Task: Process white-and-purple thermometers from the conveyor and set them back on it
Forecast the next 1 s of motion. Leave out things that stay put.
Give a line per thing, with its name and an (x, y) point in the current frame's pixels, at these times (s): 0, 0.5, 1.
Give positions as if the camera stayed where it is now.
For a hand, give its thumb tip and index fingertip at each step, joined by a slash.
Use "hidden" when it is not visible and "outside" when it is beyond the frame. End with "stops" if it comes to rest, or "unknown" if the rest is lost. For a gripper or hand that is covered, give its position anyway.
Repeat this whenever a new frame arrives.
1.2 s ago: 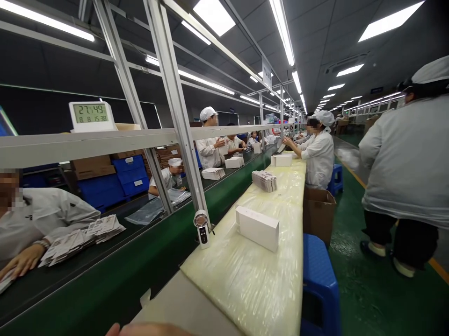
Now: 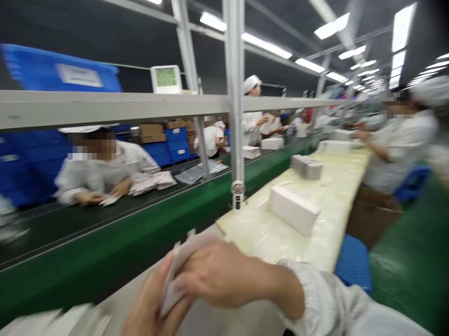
small white cardboard box: (184, 266) (191, 273) (199, 281)
right hand: (166, 304)/(163, 306) (195, 229)/(195, 227) (200, 283)/(191, 260)

